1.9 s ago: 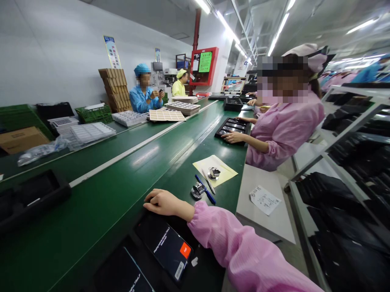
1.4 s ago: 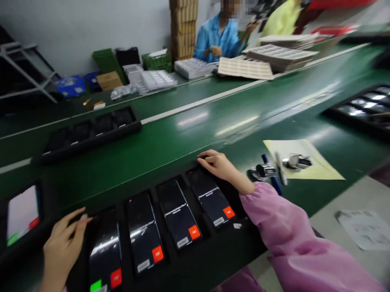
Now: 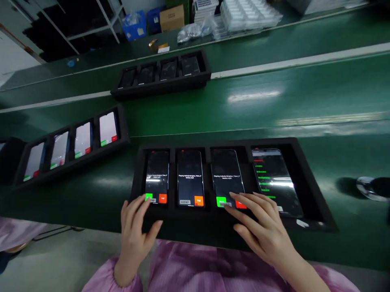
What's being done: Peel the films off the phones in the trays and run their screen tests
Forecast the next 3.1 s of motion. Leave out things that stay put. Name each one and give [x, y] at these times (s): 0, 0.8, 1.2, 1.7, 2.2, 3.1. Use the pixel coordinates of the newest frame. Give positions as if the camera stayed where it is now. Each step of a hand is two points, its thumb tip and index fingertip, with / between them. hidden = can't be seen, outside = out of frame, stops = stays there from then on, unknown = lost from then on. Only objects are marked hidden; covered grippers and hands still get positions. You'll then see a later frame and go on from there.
left hand: [156, 216]/[151, 199] [164, 186]/[161, 168] [182, 168]/[183, 159] [151, 170]/[148, 159] [153, 171]/[153, 163] [183, 173]/[183, 164]
right hand: [234, 218]/[225, 207] [281, 170]/[270, 159] [226, 167]/[223, 155] [270, 169]/[265, 162] [268, 172]/[261, 162] [224, 169]/[220, 162]

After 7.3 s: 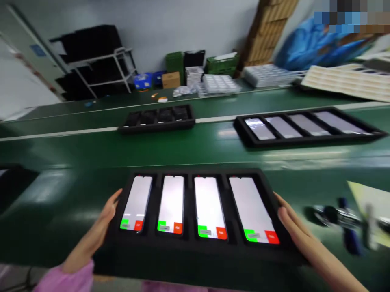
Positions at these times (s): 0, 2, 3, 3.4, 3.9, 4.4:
clear screen film with barcode label: [252, 209] [239, 228] [251, 185] [244, 204] [248, 228] [257, 216]
left hand: [113, 200]/[119, 189] [210, 198]/[226, 200] [201, 181]/[195, 179] [197, 178]/[198, 177] [232, 204]/[247, 208] [251, 219]/[267, 236]
right hand: [279, 205]/[268, 189] [299, 244]/[275, 242] [275, 175]/[280, 176] [269, 198]/[266, 201] unknown

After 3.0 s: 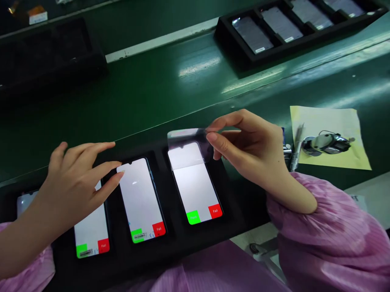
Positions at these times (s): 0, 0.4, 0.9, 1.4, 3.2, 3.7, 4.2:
clear screen film with barcode label: [190, 148] [184, 175] [185, 208] [196, 187] [187, 179] stops
clear screen film with barcode label: [141, 200] [141, 200] [141, 200] [141, 200] [141, 200] [123, 224] [135, 159]
left hand: [118, 172]/[117, 167] [113, 169]/[118, 165] [152, 203]/[172, 201] [175, 220]/[197, 229] unknown
right hand: [207, 136]/[214, 136] [200, 175]/[198, 178] unknown

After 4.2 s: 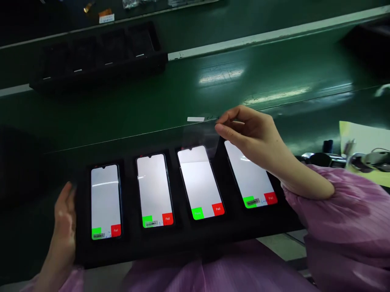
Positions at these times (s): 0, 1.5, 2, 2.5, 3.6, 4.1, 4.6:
clear screen film with barcode label: [198, 144] [192, 176] stops
clear screen film with barcode label: [155, 191] [155, 191] [142, 213] [157, 197] hidden [157, 188] [157, 188]
clear screen film with barcode label: [105, 201] [105, 201] [105, 201] [105, 201] [105, 201] [78, 232] [119, 202]

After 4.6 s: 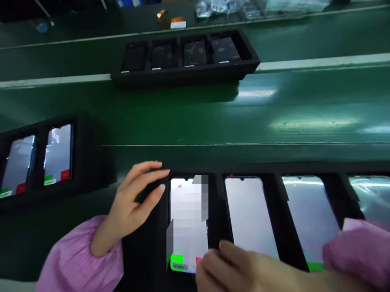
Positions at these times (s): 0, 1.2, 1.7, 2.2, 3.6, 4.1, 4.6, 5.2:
clear screen film with barcode label: [188, 225] [206, 158] [190, 203] [186, 226] [204, 218] [203, 192] [199, 194] [191, 205]
left hand: [159, 184]/[166, 170] [152, 169]/[164, 158] [157, 169]/[167, 158] [159, 183]/[163, 165] [191, 163]/[201, 164] [202, 222]/[202, 188] [182, 201]/[181, 205] [183, 214]/[181, 214]
right hand: [207, 271]/[208, 276] [222, 160]/[225, 166] [210, 212]/[213, 210] outside/[248, 289] outside/[203, 257] [232, 188]/[226, 148] outside/[275, 285] outside/[209, 277]

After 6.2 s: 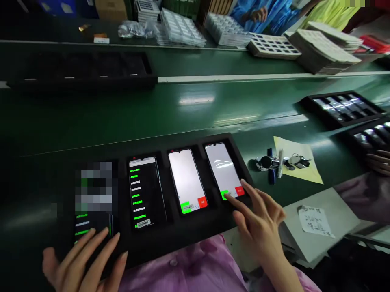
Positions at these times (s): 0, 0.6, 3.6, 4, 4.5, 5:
left hand: [115, 250]/[117, 241] [124, 224]/[117, 197] [63, 273]/[49, 251] [98, 251]/[91, 227] [140, 230]/[131, 210] [77, 253]/[69, 230]
right hand: [243, 213]/[229, 197] [229, 174]/[225, 163] [254, 218]/[243, 207] [251, 198]/[237, 188] [204, 214]/[196, 199] [226, 198]/[216, 186]

